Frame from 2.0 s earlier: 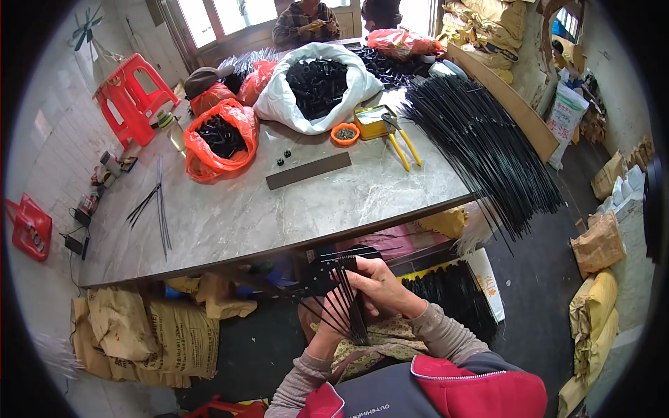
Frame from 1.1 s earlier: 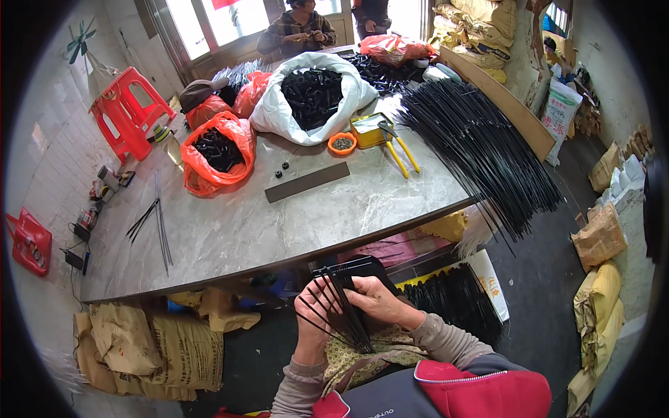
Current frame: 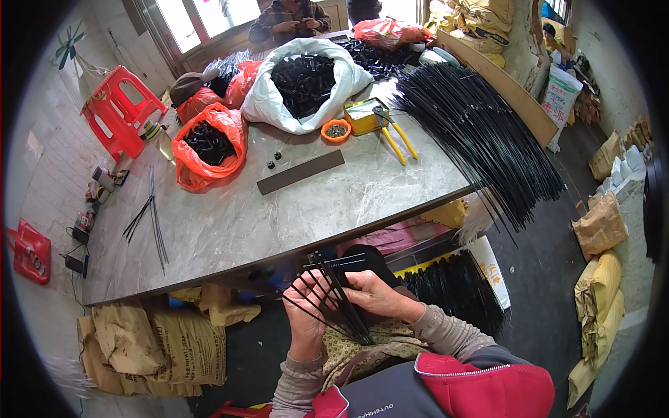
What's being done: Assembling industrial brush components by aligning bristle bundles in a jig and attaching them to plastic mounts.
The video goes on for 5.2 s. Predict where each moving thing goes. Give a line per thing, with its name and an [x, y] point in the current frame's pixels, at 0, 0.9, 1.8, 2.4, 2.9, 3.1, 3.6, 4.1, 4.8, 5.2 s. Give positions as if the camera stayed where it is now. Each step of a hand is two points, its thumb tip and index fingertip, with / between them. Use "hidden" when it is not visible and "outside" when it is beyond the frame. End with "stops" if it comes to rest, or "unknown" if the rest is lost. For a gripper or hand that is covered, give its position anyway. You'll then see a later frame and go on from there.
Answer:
bundle of thin black ribs: [342, 303] [342, 306] [349, 295] [347, 294] [348, 296] [347, 296] [349, 294] [346, 288] stops
left hand: [323, 278]/[324, 280] [328, 285]/[326, 280] [331, 275]/[332, 272] [333, 275]/[335, 270] [335, 276]/[337, 272] [334, 277]/[336, 273] [333, 277]/[334, 271] [307, 273]/[307, 265] [308, 270]/[312, 268] [310, 268]/[315, 267]
right hand: [335, 292]/[330, 293] [335, 298]/[329, 297] [338, 291]/[333, 295] [339, 287]/[335, 291] [340, 286]/[336, 291] [340, 287]/[334, 292] [338, 291]/[332, 294] [336, 287]/[327, 287] [336, 288]/[319, 277] [337, 287]/[320, 276]

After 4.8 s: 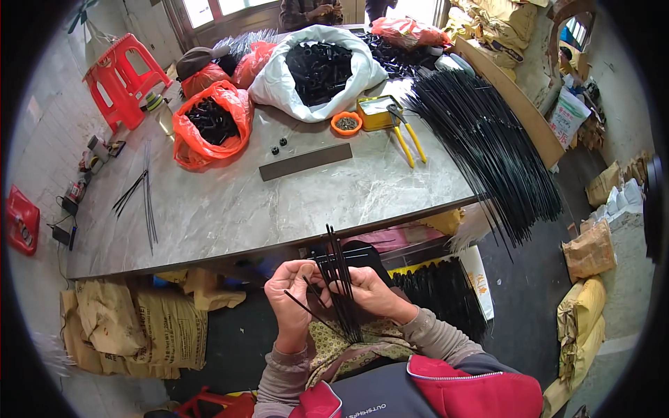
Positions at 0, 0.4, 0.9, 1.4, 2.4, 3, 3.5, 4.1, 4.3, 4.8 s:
bundle of thin black ribs: [341, 288] [343, 288] [349, 282] [350, 275] [343, 275] [342, 269] [338, 273] [351, 284] [355, 280] [360, 291]
black plastic tubular mount: hidden hidden hidden hidden hidden hidden [315, 94] [287, 192] [279, 207] [301, 233]
left hand: [308, 264]/[312, 263] [310, 262]/[314, 262] [283, 236]/[287, 237] [286, 156]/[287, 158] [314, 106]/[314, 104] [306, 109]/[305, 108] [320, 101]/[316, 90] [285, 191]/[275, 167] [277, 210]/[266, 184] [294, 237]/[290, 209]
right hand: [334, 285]/[317, 272] [335, 284]/[318, 271] [339, 276]/[329, 279] [341, 268]/[330, 271] [337, 270]/[325, 271] [337, 266]/[324, 266] [335, 269]/[321, 267] [340, 277]/[330, 282] [341, 281]/[331, 282] [343, 283]/[332, 287]

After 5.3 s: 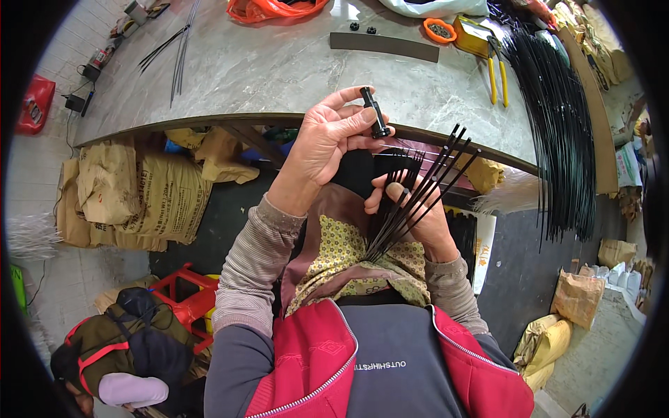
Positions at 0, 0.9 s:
left hand: [369, 109]/[373, 90] [373, 112]/[378, 105]

